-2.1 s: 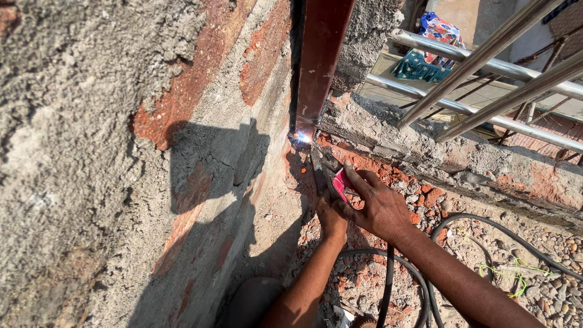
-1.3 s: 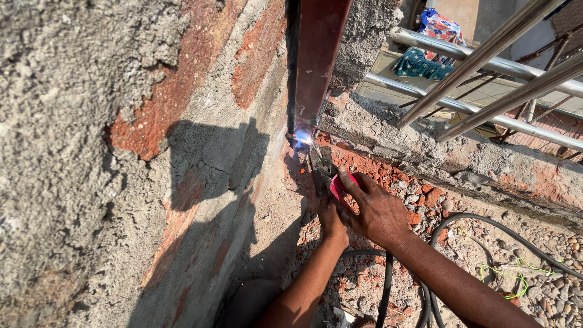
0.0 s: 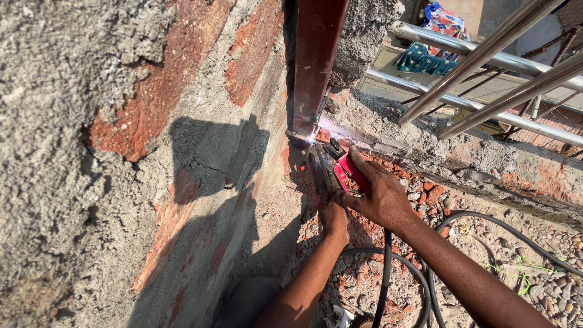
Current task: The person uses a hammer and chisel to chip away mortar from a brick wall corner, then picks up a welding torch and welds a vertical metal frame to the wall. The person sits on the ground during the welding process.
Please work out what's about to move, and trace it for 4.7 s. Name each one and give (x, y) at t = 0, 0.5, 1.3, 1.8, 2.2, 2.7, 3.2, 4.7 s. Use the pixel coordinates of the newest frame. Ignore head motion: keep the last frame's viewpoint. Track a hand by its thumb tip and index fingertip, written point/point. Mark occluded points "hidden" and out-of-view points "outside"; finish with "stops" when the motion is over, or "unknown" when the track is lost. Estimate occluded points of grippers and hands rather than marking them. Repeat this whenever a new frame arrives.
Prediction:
right hand: (338, 199)/(355, 148) (335, 200)/(354, 149) (341, 194)/(357, 143) (347, 193)/(360, 148) (346, 191)/(359, 148) (345, 193)/(359, 148) (345, 193)/(358, 147) (338, 192)/(354, 148)

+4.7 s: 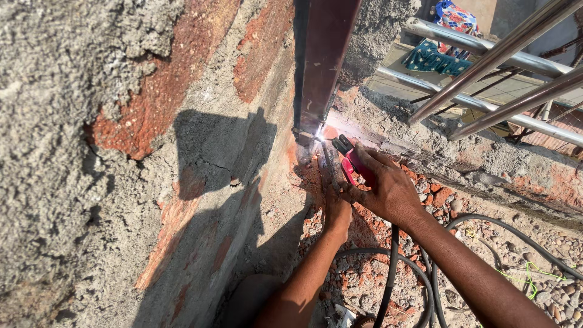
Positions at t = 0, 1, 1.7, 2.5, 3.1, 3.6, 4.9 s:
left hand: (349, 188)/(343, 185) (343, 189)/(341, 188) (340, 188)/(346, 188) (339, 191)/(344, 186) (340, 191)/(338, 186) (341, 195)/(333, 188) (336, 191)/(343, 188)

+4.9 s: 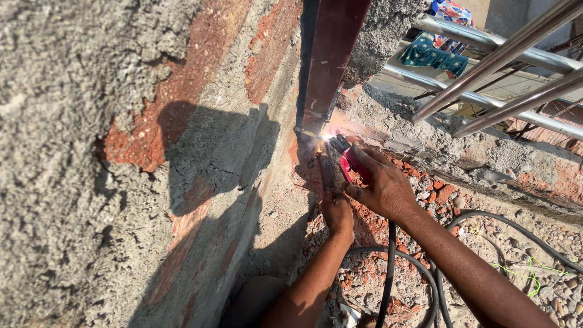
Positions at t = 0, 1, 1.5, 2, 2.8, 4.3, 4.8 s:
red welding electrode holder with cable: (350, 161) (342, 165) (347, 164) (351, 159) (349, 159) (338, 162) (335, 166)
left hand: (339, 191)/(346, 187) (360, 186)/(361, 179) (346, 189)/(349, 185) (341, 194)/(351, 198) (372, 190)/(381, 193) (373, 224)/(379, 228) (372, 228)/(379, 231)
right hand: (344, 190)/(358, 145) (342, 198)/(350, 154) (346, 193)/(356, 147) (348, 187)/(359, 143) (350, 185)/(357, 142) (337, 185)/(345, 145) (335, 186)/(336, 151)

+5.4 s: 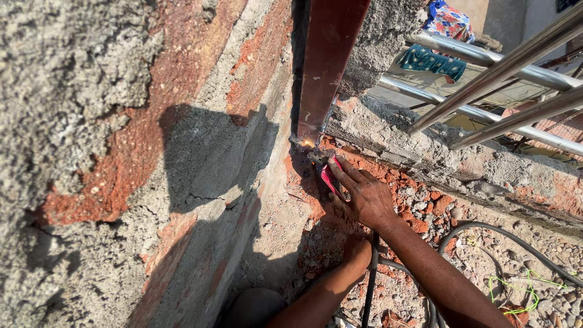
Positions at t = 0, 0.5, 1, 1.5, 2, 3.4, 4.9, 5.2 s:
red welding electrode holder with cable: (330, 176) (330, 175) (331, 175) (331, 175) (329, 175) (321, 171) (321, 173) (397, 215)
left hand: (368, 237)/(376, 239) (370, 238)/(377, 239) (371, 236)/(378, 239) (371, 237)/(377, 240) (373, 235)/(379, 245) (368, 229)/(371, 239) (364, 227)/(362, 233) (356, 237)/(352, 236)
right hand: (331, 197)/(333, 163) (333, 197)/(333, 162) (331, 197)/(334, 162) (331, 197)/(333, 161) (328, 195)/(333, 158) (321, 192)/(322, 156) (322, 198)/(324, 157) (396, 234)/(414, 193)

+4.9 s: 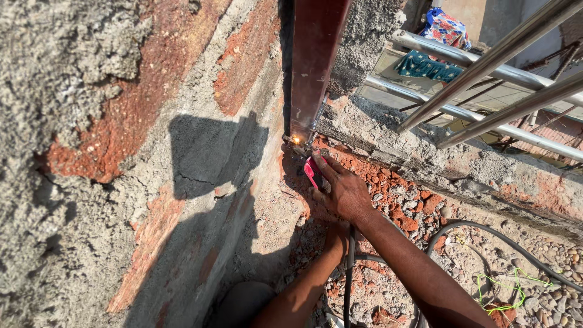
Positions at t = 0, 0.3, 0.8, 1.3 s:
red welding electrode holder with cable: (312, 170) (386, 211) (424, 282) (376, 217)
left hand: (356, 226)/(355, 231) (349, 235)/(345, 234) (323, 243)/(317, 230) (281, 267)/(285, 258)
right hand: (314, 194)/(316, 155) (384, 229)/(402, 190) (417, 295)/(429, 266) (371, 231)/(390, 204)

